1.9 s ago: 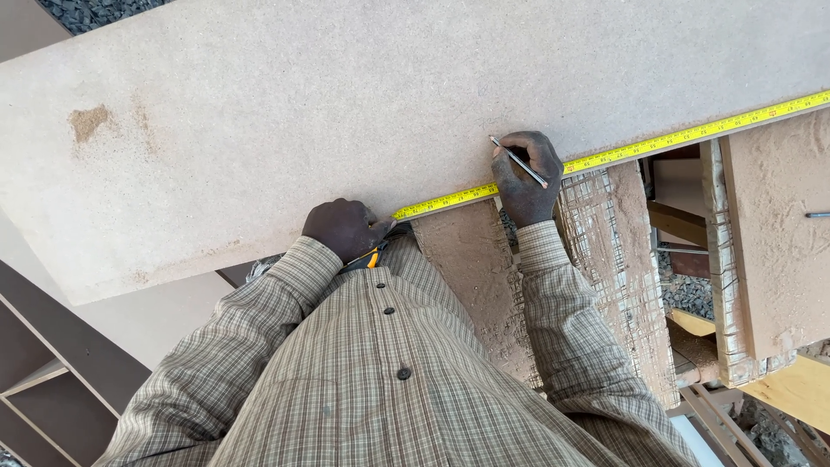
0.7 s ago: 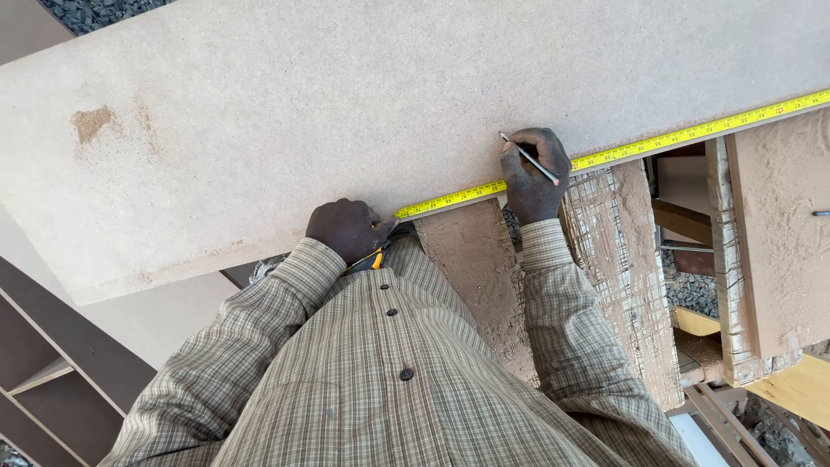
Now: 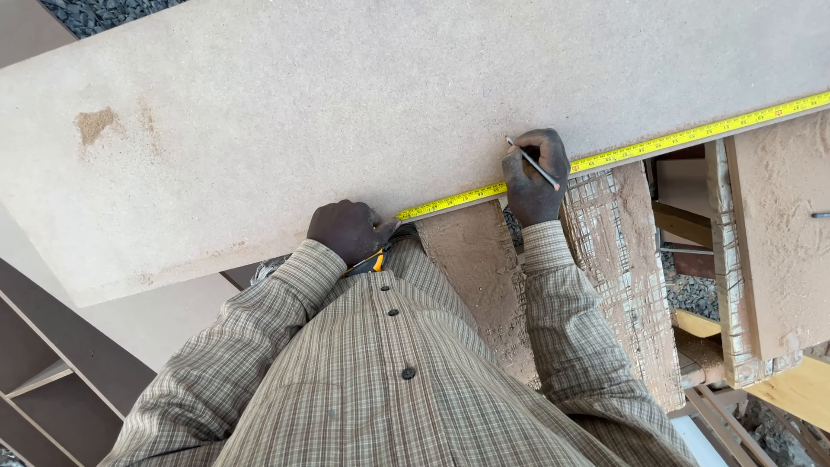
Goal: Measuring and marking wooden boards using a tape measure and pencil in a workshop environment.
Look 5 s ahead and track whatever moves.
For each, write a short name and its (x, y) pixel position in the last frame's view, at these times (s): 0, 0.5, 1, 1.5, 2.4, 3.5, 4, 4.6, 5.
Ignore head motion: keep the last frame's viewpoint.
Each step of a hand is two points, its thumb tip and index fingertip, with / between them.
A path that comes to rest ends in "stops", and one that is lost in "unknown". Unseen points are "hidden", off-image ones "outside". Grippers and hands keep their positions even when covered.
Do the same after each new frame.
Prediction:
yellow and black tape measure: (371, 262) (366, 260) (364, 248) (363, 246) (364, 256) stops
pencil: (533, 163) (548, 158) (541, 163) (545, 162) (555, 156) (544, 152) (544, 153) (555, 148) (552, 149)
left hand: (390, 223)/(379, 236) (390, 226)/(377, 227) (394, 232)/(376, 207) (396, 231)/(375, 216) (381, 216)/(369, 224) (381, 214)/(370, 217) stops

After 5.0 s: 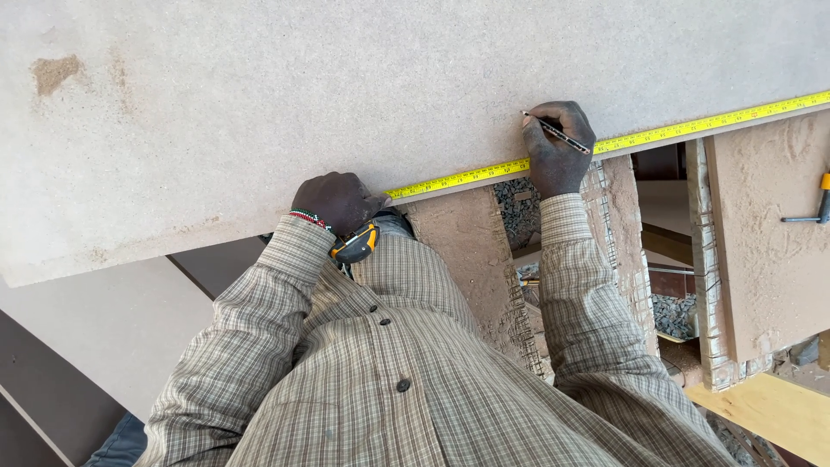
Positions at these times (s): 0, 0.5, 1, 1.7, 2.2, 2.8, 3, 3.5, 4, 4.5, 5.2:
pencil: (556, 132) (563, 129) (562, 132) (561, 132) (560, 134) (532, 146) (531, 146) (542, 151) (541, 151) (555, 138) (552, 140)
right hand: (529, 113)/(534, 112) (536, 112)/(541, 111) (537, 116)/(542, 113) (533, 113)/(547, 116) (533, 116)/(544, 119) (510, 125)/(520, 127) (509, 125)/(519, 127) (517, 132)/(528, 135) (514, 131)/(525, 135) (537, 119)/(547, 122) (535, 118)/(545, 124)

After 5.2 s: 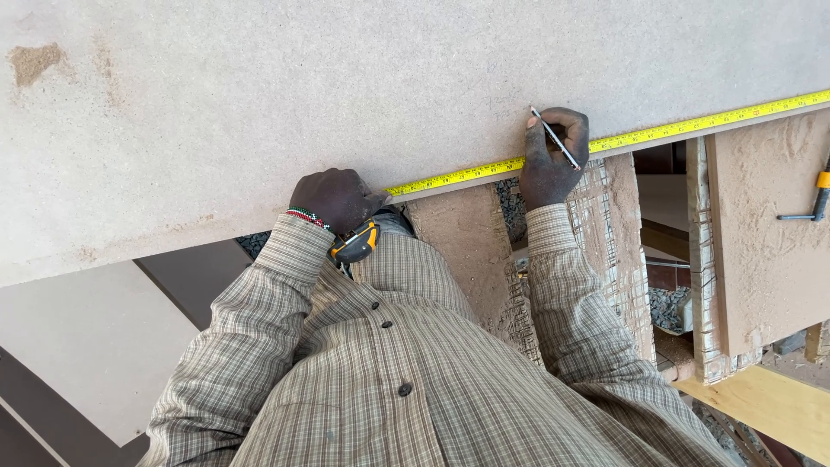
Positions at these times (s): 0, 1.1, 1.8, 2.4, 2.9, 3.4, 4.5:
pencil: (555, 137) (532, 148) (531, 150) (532, 150) (531, 152) (531, 154) (538, 152)
right hand: (537, 114)/(548, 121) (511, 126)/(521, 130) (512, 125)/(520, 131) (511, 125)/(520, 130) (510, 126)/(520, 131) (511, 127)/(520, 131) (519, 126)/(527, 131)

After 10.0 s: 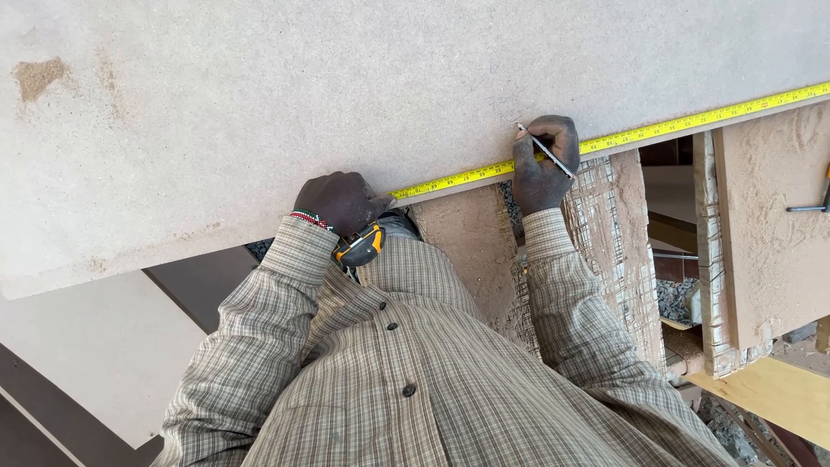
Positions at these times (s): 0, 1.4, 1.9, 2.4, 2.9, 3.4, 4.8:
yellow and black tape measure: (361, 245) (362, 236) (357, 235) (357, 242) (356, 244) (356, 244) (291, 242)
pencil: (546, 150) (588, 158) (638, 178) (651, 187) (647, 187) (656, 179) hidden
left hand: (380, 199)/(368, 206) (388, 194)/(368, 194) (387, 198)/(359, 191) (382, 195)/(360, 199) (384, 197)/(366, 209) (383, 198)/(365, 214) (327, 198)/(312, 215)
right hand: (528, 127)/(537, 132) (554, 137)/(566, 143) (603, 158)/(613, 157) (620, 161)/(632, 166) (621, 160)/(627, 166) (636, 153)/(639, 153) (610, 120)/(610, 113)

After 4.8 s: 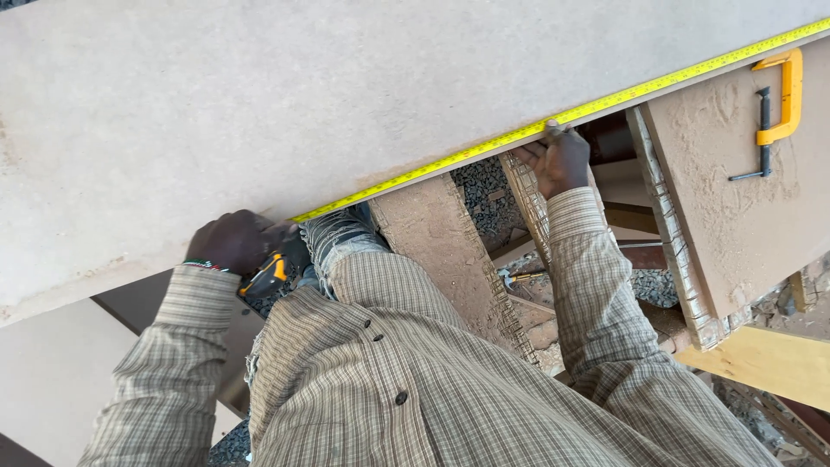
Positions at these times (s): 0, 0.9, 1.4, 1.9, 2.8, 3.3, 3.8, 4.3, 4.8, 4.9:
yellow and black tape measure: (265, 276) (188, 303) (191, 303) (168, 327) (135, 334) (97, 324) (108, 317) (107, 317) (123, 314) (130, 316)
pencil: hidden hidden hidden (500, 169) (565, 138) (605, 119) (604, 121) (574, 122) stops
left hand: (292, 227)/(282, 246) (216, 250)/(195, 289) (219, 248)/(200, 287) (192, 271)/(177, 310) (143, 279)/(138, 306) (103, 264)/(102, 290) (123, 269)/(122, 278) (131, 261)/(131, 285) (143, 260)/(142, 277) (149, 263)/(142, 277)
right hand: (551, 123)/(551, 117) (485, 149)/(481, 148) (491, 150)/(490, 146) (480, 172)/(468, 171) (592, 98)/(587, 97) (579, 111)/(577, 120) (599, 108)/(605, 113) (549, 107)/(571, 107) stops

